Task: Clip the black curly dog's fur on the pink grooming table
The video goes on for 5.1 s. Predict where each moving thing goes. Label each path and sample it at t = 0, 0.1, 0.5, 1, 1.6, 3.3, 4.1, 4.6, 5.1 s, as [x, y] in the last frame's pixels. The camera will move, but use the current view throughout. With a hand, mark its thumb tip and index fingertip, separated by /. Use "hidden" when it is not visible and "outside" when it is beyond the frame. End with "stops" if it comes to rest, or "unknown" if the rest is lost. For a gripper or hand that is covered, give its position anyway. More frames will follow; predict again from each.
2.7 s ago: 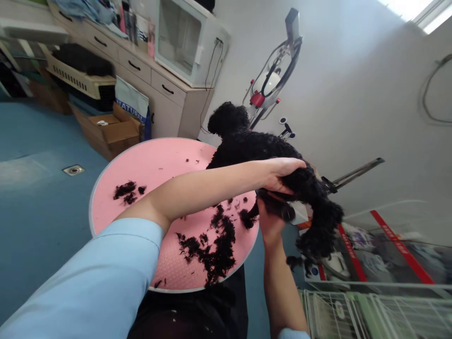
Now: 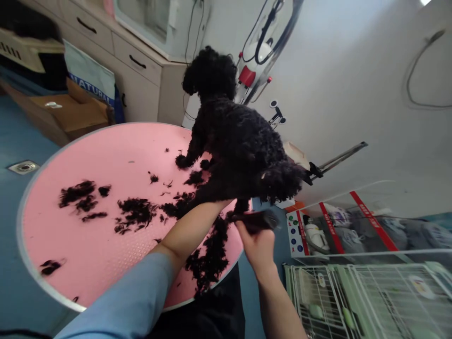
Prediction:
black electric hair clipper: [256, 220] [275, 227] [267, 247] [243, 217] [219, 258] [273, 240] [276, 168] [224, 207] [273, 181]
black curly dog: hidden hidden hidden [210, 145] [195, 133] [169, 132] [180, 162] [190, 162] [203, 154]
round pink grooming tabletop: [134, 215] [134, 215] [134, 215] [173, 243] [188, 237] [179, 233] [185, 246] [186, 239] [184, 240]
right hand: [238, 219]/[246, 211] [242, 218]/[251, 208] [263, 249]/[263, 235] [221, 234]/[226, 222] [218, 250]/[214, 249] [267, 241]/[265, 231] [242, 174]/[248, 168] [197, 219]/[207, 205] [231, 195]/[244, 184]

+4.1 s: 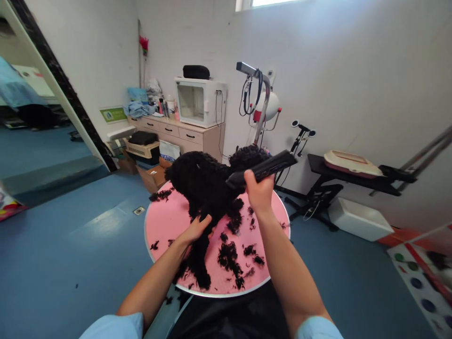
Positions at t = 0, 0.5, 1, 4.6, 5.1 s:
black electric hair clipper: [263, 169] [237, 204] [255, 176] [239, 196] [254, 199]
black curly dog: [208, 181] [216, 182] [221, 174] hidden [242, 160]
round pink grooming tabletop: [216, 235] [217, 236] [200, 233] stops
left hand: [213, 214]/[212, 224] [213, 206]/[217, 212] [225, 198]/[225, 199] unknown
right hand: [238, 177]/[246, 175] [219, 211]/[226, 204] [229, 187]/[239, 182] [234, 204]/[239, 198] [237, 207]/[241, 204]

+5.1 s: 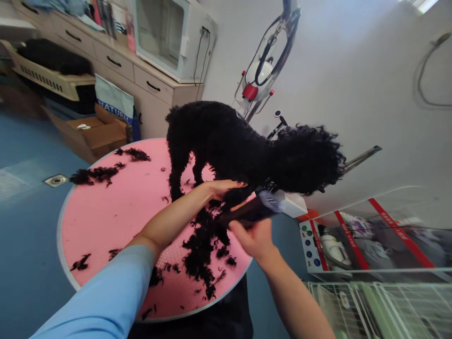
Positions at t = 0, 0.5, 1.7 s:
black electric hair clipper: [251, 209] [267, 207] [214, 267]
left hand: [250, 184]/[244, 194] [245, 181]/[240, 191] [222, 220]/[216, 226]
right hand: [228, 217]/[231, 211] [236, 222]/[235, 214] [211, 264]/[209, 252]

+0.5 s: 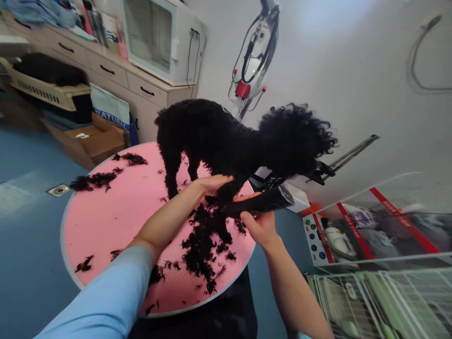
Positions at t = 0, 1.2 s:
black electric hair clipper: [260, 202] [212, 263]
black curly dog: [226, 143] [229, 154]
left hand: [239, 178]/[235, 188] [217, 217]/[213, 223]
right hand: [230, 218]/[230, 210] [209, 260]/[207, 249]

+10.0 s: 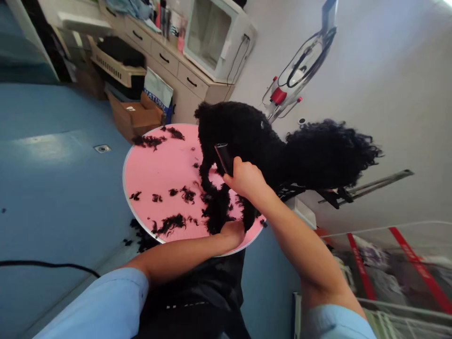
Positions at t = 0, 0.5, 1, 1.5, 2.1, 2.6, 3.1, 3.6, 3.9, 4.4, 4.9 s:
black electric hair clipper: [226, 160] [219, 160] [215, 159] [216, 178] [238, 194] [251, 194] [240, 191] [249, 196] [248, 190] [233, 190] [225, 191]
black curly dog: hidden hidden hidden [256, 145] [259, 142] [259, 143] [267, 155] [285, 162] [294, 162] [302, 156] [298, 156]
right hand: [229, 170]/[237, 165] [220, 174]/[229, 168] [220, 175]/[226, 166] [222, 187]/[226, 180] [242, 199]/[239, 189] [255, 192]/[247, 182] [240, 192]/[235, 184] [244, 193]/[252, 186] [238, 189]/[248, 185] [228, 185]/[236, 180] [220, 187]/[226, 180]

